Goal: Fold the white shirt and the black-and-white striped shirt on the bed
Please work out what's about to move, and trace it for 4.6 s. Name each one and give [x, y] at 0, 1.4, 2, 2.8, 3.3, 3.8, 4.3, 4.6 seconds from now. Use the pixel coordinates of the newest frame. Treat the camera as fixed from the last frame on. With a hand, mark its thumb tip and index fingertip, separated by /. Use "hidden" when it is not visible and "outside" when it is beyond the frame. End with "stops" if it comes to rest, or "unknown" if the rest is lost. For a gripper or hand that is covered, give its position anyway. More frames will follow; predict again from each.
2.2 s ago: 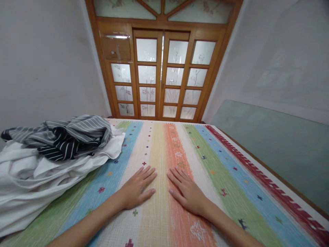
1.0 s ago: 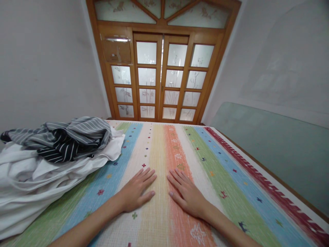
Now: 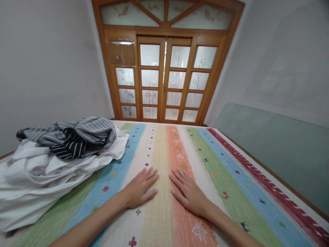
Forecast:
black-and-white striped shirt: [75, 138] [75, 138] [95, 137] [137, 166] [161, 181] [152, 187] [150, 188] [148, 186]
left hand: [156, 193]/[161, 176] [106, 136]/[96, 129] [122, 124]/[124, 125] unknown

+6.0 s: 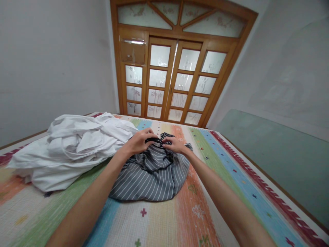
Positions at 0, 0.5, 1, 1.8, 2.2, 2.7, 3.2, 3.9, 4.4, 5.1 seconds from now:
black-and-white striped shirt: [152, 170] [152, 170] [156, 168] [157, 170] [159, 170] [164, 170] [185, 188] [164, 180] stops
left hand: [154, 141]/[159, 139] [151, 140]/[153, 140] [155, 138]/[156, 141] [146, 151]/[148, 147] [139, 145]/[138, 143] [139, 137]/[139, 134] [151, 142]/[151, 141] [142, 134]/[140, 133] [143, 138]/[144, 132] [156, 140]/[156, 140]
right hand: [163, 146]/[161, 144] [172, 141]/[170, 141] [183, 138]/[181, 139] [209, 166]/[211, 164] [219, 157]/[217, 155] [218, 152]/[215, 151] [266, 185]/[256, 185] [196, 143]/[196, 144] unknown

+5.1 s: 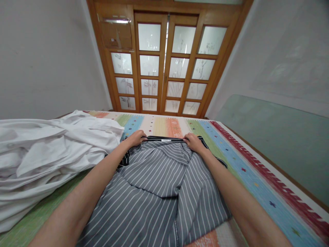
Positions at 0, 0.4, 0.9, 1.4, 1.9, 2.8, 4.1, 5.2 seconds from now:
left hand: [147, 139]/[147, 140] [147, 136]/[148, 137] [151, 135]/[150, 136] [152, 139]/[147, 140] [149, 135]/[148, 133] [137, 131]/[138, 133] [134, 173]/[133, 165] unknown
right hand: [184, 140]/[183, 141] [188, 141]/[188, 140] [187, 137]/[193, 142] [186, 139]/[187, 139] [160, 145]/[162, 139] [155, 145]/[158, 139] [165, 141]/[163, 145] [166, 139]/[165, 141]

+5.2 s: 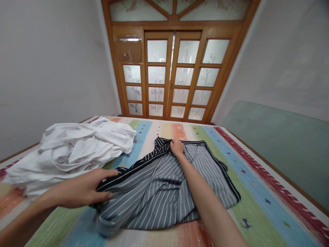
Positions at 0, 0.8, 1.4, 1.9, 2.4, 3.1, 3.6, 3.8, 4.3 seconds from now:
black-and-white striped shirt: [164, 184] [167, 186] [168, 185] [166, 180] [168, 179] [170, 181] [172, 172] [172, 176] [174, 199]
right hand: [172, 142]/[171, 143] [166, 156]/[167, 155] [162, 158]/[165, 148] [167, 153]/[168, 145] [207, 157]/[208, 159] [237, 185]/[247, 189] [259, 173]/[266, 175] [254, 180]/[256, 179] [194, 179]/[192, 171]

